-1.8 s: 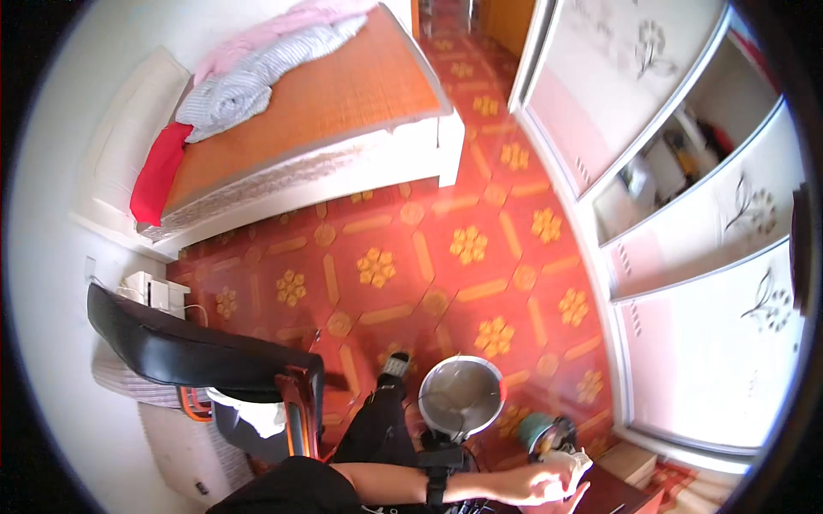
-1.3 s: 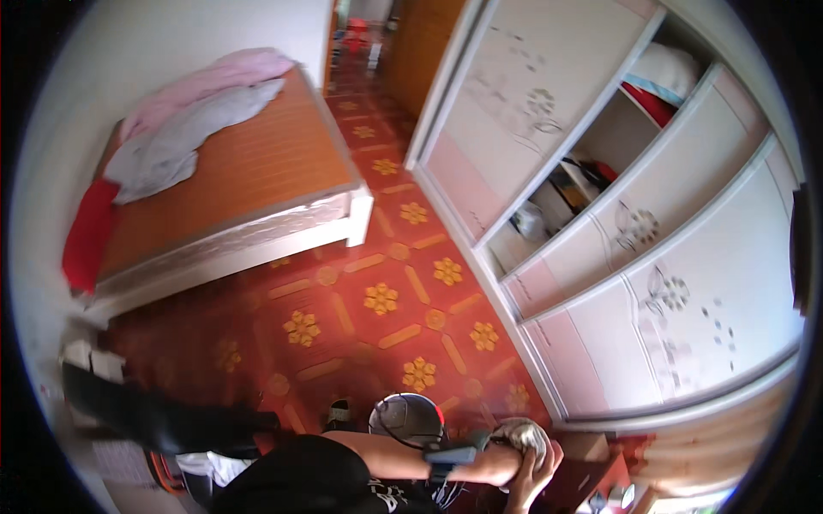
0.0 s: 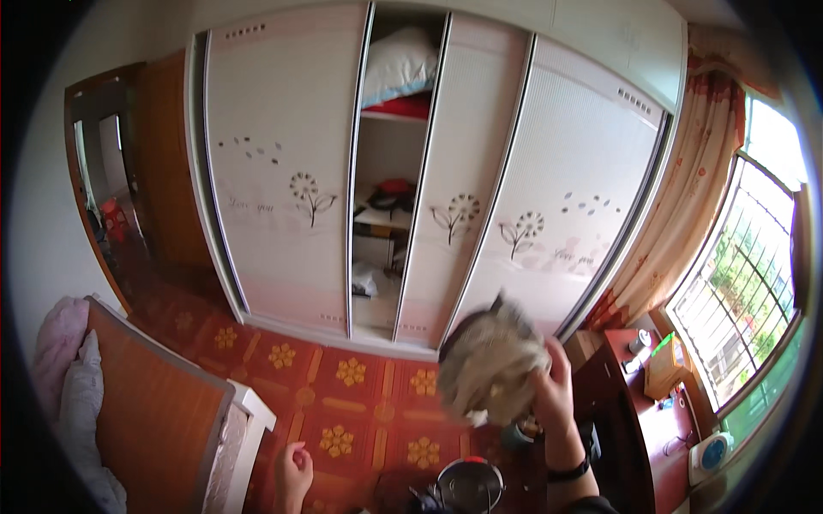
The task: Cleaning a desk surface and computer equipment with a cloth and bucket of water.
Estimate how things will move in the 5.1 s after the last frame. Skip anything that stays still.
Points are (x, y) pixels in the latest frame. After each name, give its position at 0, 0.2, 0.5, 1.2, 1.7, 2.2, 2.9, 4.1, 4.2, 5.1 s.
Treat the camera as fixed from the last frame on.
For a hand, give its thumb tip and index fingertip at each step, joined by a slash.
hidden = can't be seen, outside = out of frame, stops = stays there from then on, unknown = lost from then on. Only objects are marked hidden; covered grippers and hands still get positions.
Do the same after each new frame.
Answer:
off-white cleaning cloth: (491, 365) (437, 347) (363, 359) (383, 285) (450, 292) (471, 321) (479, 279) (459, 277) (458, 277) (467, 279)
sliding wardrobe door with flower print: (460, 186) (460, 186) (460, 186) (460, 186) (463, 175) (466, 169) (497, 164) (445, 162) stops
left hand: (307, 454)/(304, 446) (344, 427)/(346, 422) (384, 384)/(385, 370) (398, 288)/(398, 274) (412, 246)/(406, 230) (432, 237)/(423, 217) (468, 247)/(465, 229) (424, 234)/(420, 222) (425, 234)/(422, 223) (375, 219)/(371, 210)
right hand: (527, 368)/(528, 340) (458, 348)/(459, 327) (361, 369)/(365, 342) (399, 313)/(402, 292) (469, 293)/(477, 286) (489, 317)/(500, 312) (484, 279)/(489, 276) (468, 277)/(473, 275) (467, 277)/(472, 274) (477, 275)/(481, 272)

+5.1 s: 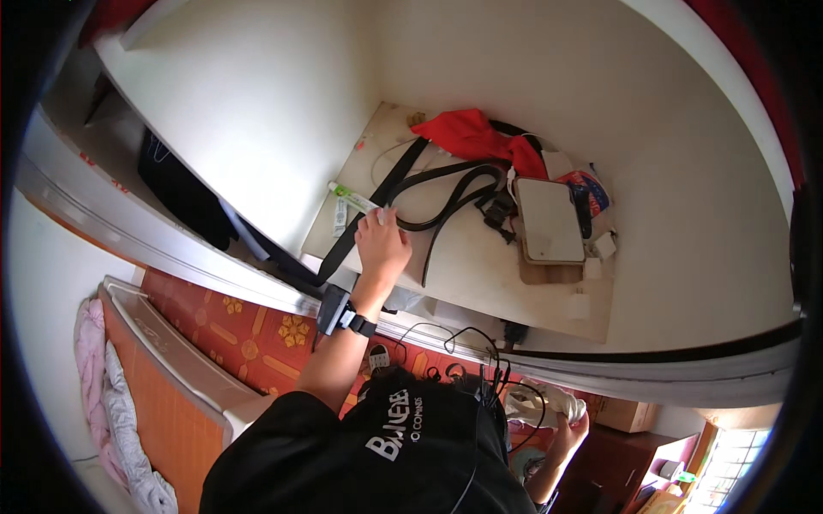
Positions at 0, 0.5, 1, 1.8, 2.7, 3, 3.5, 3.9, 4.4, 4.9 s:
off-white cleaning cloth: (543, 405) (538, 404) (538, 412) (536, 418) (533, 388) (537, 417) (527, 438) (535, 424) (539, 413) (538, 425)
green and white tube: (355, 199) (358, 206) (329, 199) (328, 206) stops
black leather belt: (431, 199) (431, 199) (431, 199) (461, 188) (473, 210) (467, 214) stops
small clear plastic piece: hidden hidden hidden hidden (392, 145) (393, 140) (395, 131) (436, 127) (427, 158) (393, 156)
left hand: (399, 232)/(393, 207) (409, 222)/(401, 205) (353, 201)/(348, 194) (465, 183)/(460, 174) (510, 200)/(505, 187) (425, 147)/(424, 148) (403, 132)/(400, 133) (428, 128)/(436, 112) (420, 160)/(426, 146) (412, 159)/(413, 158)
right hand: (560, 412)/(570, 402) (555, 413)/(566, 403) (553, 420)/(562, 413) (550, 431)/(561, 423) (548, 403)/(558, 391) (548, 434)/(559, 425) (541, 453)/(554, 445) (549, 438)/(560, 432) (556, 426)/(568, 416) (555, 439)/(566, 430)

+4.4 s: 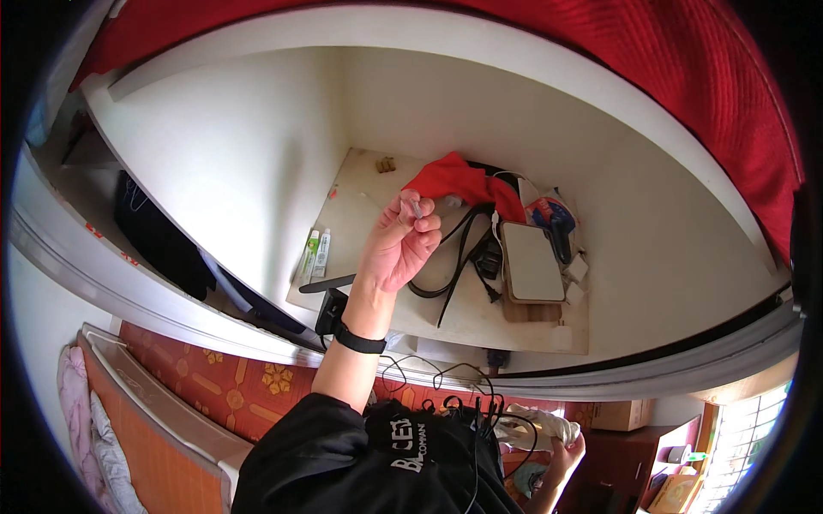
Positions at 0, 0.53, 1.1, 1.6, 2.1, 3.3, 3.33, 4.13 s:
off-white cleaning cloth: (536, 428) (537, 439) (525, 471) (516, 507) outside outside outside outside
small clear plastic piece: (413, 207) (368, 199) hidden hidden hidden hidden hidden hidden
left hand: (405, 209)/(411, 195) (387, 200)/(387, 200) (336, 192)/(337, 197) (437, 175)/(443, 177) (563, 447)/(559, 449) (585, 487)/(580, 485) (580, 489)/(577, 487) outside/(570, 497)
right hand: (554, 437)/(565, 426) (556, 449)/(565, 439) (544, 483)/(553, 476) outside outside outside unknown

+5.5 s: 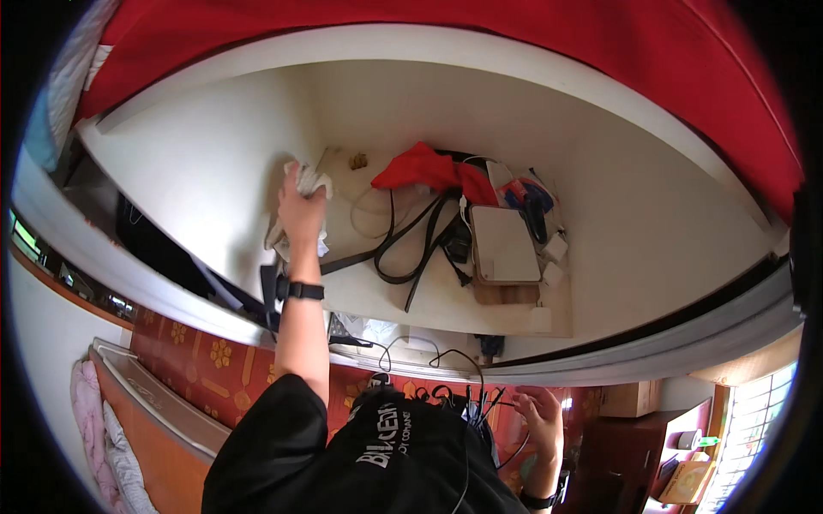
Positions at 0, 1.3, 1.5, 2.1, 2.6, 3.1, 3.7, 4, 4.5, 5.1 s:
off-white cleaning cloth: (301, 206) (344, 189) stops
red cloth: (428, 171) (452, 175) (455, 155) (507, 201) stops
white charger with cable: (420, 190) (420, 190) (420, 190) (438, 187) (453, 129) (562, 286) (622, 435) (557, 424) (552, 382) (537, 506)
left hand: (322, 184)/(293, 158) (417, 165)/(412, 151) (429, 116)/(432, 109) (433, 193)/(433, 179) (460, 145)/(441, 102) (533, 300)/(566, 220) (389, 156)/(385, 163) (488, 331)/(515, 321) (481, 406)/(506, 401) (470, 315)/(495, 289)
right hand: (521, 398)/(519, 392) (522, 397)/(519, 393) (530, 415)/(528, 410) (539, 443)/(536, 438) (543, 415)/(546, 407) (545, 293)/(564, 264) (620, 447)/(626, 419) (572, 425)/(554, 412) (579, 381)/(556, 369) outside/(530, 513)

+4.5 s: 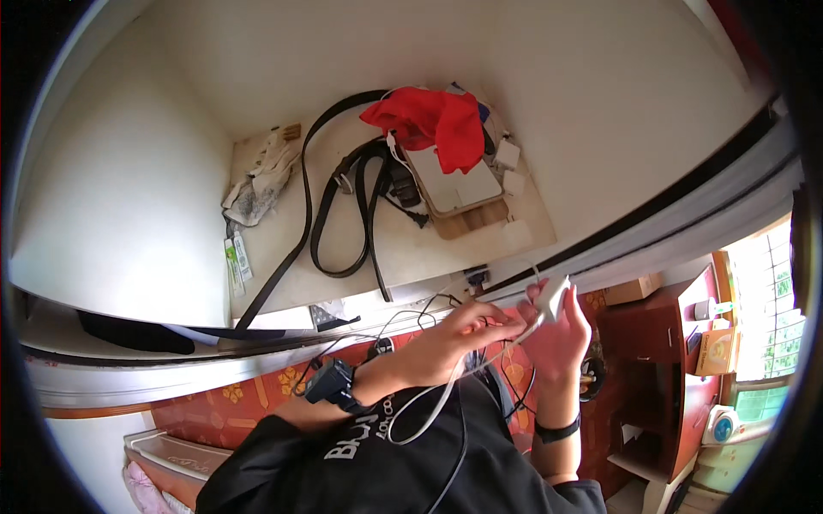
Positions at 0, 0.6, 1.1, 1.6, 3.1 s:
white charger with cable: (550, 298) (588, 440) (633, 423) (513, 424) (122, 449)
left hand: (484, 351)/(509, 337) (429, 262)/(446, 222) (475, 315)/(497, 271) (311, 488)/(322, 440) (131, 467)/(132, 462)
right hand: (578, 288)/(549, 283) (609, 444)/(582, 438) (646, 406)/(624, 400) (538, 355)/(502, 370) (109, 451)/(110, 450)

